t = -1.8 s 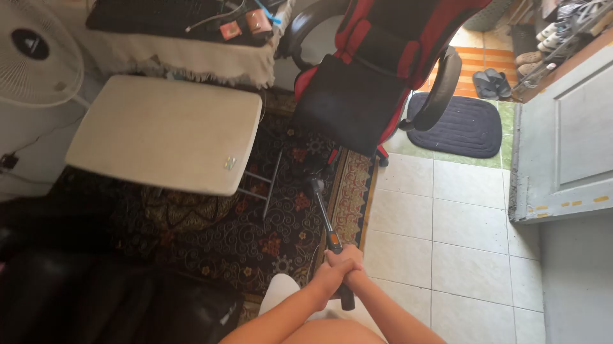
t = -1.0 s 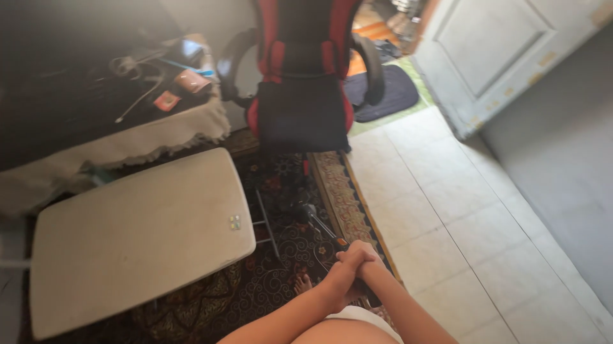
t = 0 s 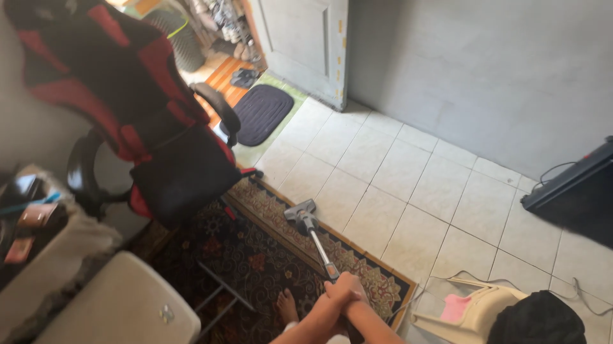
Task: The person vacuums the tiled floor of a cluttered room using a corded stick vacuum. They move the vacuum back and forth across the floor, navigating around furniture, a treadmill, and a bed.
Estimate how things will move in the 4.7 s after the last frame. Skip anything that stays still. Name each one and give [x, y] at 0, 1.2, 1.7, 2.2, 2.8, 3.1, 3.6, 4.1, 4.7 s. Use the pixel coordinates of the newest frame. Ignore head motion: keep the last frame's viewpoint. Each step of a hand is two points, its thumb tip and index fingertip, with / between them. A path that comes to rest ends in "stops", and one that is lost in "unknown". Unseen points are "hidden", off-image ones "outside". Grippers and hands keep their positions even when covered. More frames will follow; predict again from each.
corded stick vacuum: [320, 248] [265, 146] [265, 110] [253, 76] [266, 51] [270, 59] [294, 91] [327, 83] [340, 64]
left hand: [358, 291]/[360, 297] [263, 155]/[266, 171] [263, 110]/[267, 128] [251, 60]/[254, 88] [274, 49]/[280, 58] [276, 49]/[276, 75] [282, 92]/[282, 114] [319, 79]/[314, 98] [328, 58]/[328, 75]
right hand: [325, 283]/[341, 287] [263, 185]/[271, 196] [265, 151]/[271, 161] [264, 110]/[271, 120] [275, 77]/[282, 86] [277, 83]/[284, 94] [290, 119]/[297, 131] [316, 114]/[321, 124] [322, 98]/[329, 105]

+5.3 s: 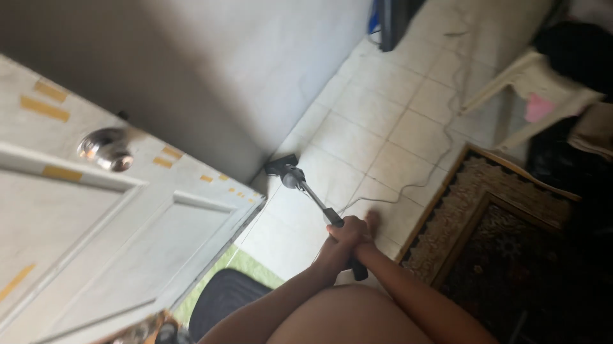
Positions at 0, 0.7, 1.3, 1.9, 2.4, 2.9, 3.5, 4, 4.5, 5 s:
corded stick vacuum: [315, 199] [336, 129] [333, 65] [367, 32] outside outside outside outside outside outside
left hand: [366, 236]/[364, 239] [355, 159]/[339, 165] [333, 78]/[335, 90] [361, 43]/[359, 61] outside outside outside outside outside outside
right hand: [328, 226]/[338, 235] [321, 165]/[331, 179] [309, 107]/[316, 122] [345, 69]/[346, 86] [394, 8]/[391, 24] outside outside outside outside outside

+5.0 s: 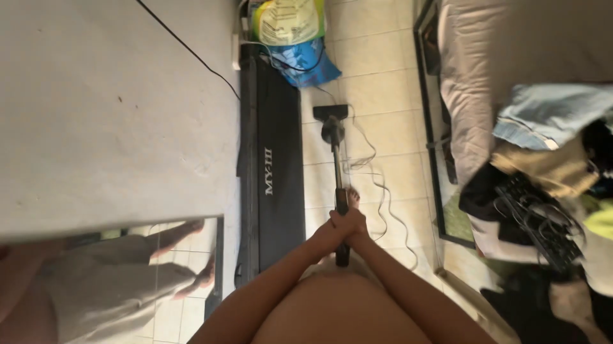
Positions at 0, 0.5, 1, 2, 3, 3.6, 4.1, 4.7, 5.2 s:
corded stick vacuum: [338, 169] [343, 120] [342, 173] [381, 275] outside [396, 340] [368, 250] [390, 143] [416, 70]
left hand: [368, 224]/[349, 226] [370, 142]/[357, 164] [343, 199]/[345, 193] [422, 332]/[411, 332] outside outside [419, 318]/[395, 300] [432, 216]/[405, 200] [477, 96]/[441, 110]
right hand: [326, 216]/[340, 221] [332, 159]/[346, 163] [287, 209]/[303, 208] [355, 336]/[369, 324] outside outside [376, 285]/[386, 283] [386, 190]/[398, 184] [412, 115]/[419, 117]

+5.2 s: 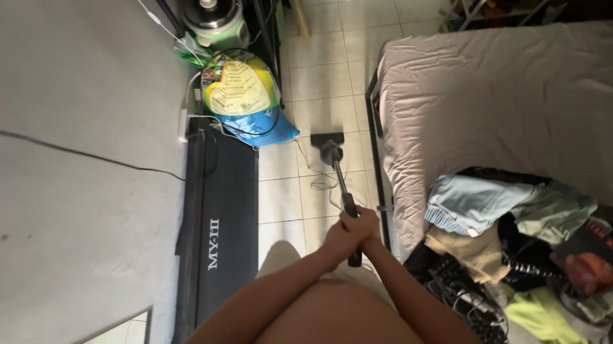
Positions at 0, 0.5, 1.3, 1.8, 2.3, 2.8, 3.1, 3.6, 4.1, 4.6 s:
corded stick vacuum: [341, 179] [328, 92] outside outside outside outside outside outside outside outside
left hand: [380, 231]/[360, 225] [354, 108]/[342, 126] outside/[345, 18] outside outside outside outside outside outside outside
right hand: [341, 215]/[350, 212] [331, 126]/[339, 136] [332, 41]/[339, 53] [354, 15]/[360, 26] outside outside outside outside outside outside

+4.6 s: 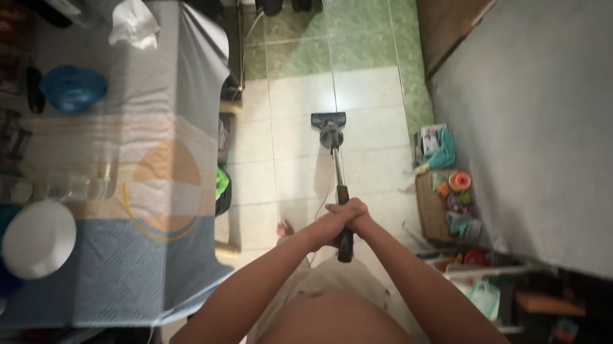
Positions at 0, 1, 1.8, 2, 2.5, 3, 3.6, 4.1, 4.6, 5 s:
corded stick vacuum: [339, 169] [334, 4] outside outside outside outside [315, 0] outside outside [339, 44]
left hand: [369, 204]/[353, 219] [358, 17]/[348, 47] outside outside outside outside outside/[354, 19] outside outside [382, 15]/[386, 14]
right hand: [322, 211]/[335, 212] [323, 46]/[328, 61] outside outside outside outside [346, 20]/[353, 29] outside outside outside

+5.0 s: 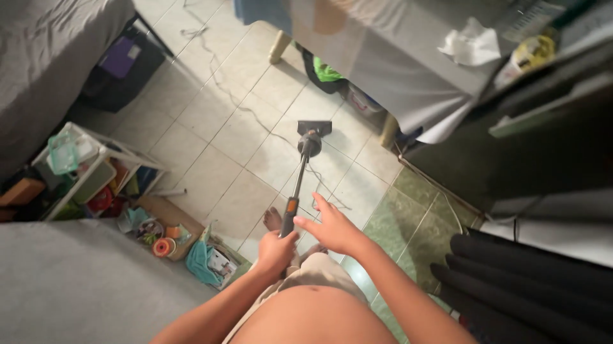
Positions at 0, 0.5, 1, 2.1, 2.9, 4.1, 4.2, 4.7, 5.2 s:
corded stick vacuum: [301, 177] [298, 117] [338, 101] [243, 21] outside outside outside outside outside
left hand: [295, 236]/[294, 243] [323, 163]/[322, 164] [292, 158]/[278, 150] [185, 103]/[169, 102] [142, 6]/outside outside outside outside outside
right hand: [294, 221]/[313, 194] [305, 140]/[309, 149] [388, 149]/[376, 117] [282, 51]/[277, 40] outside outside outside outside outside

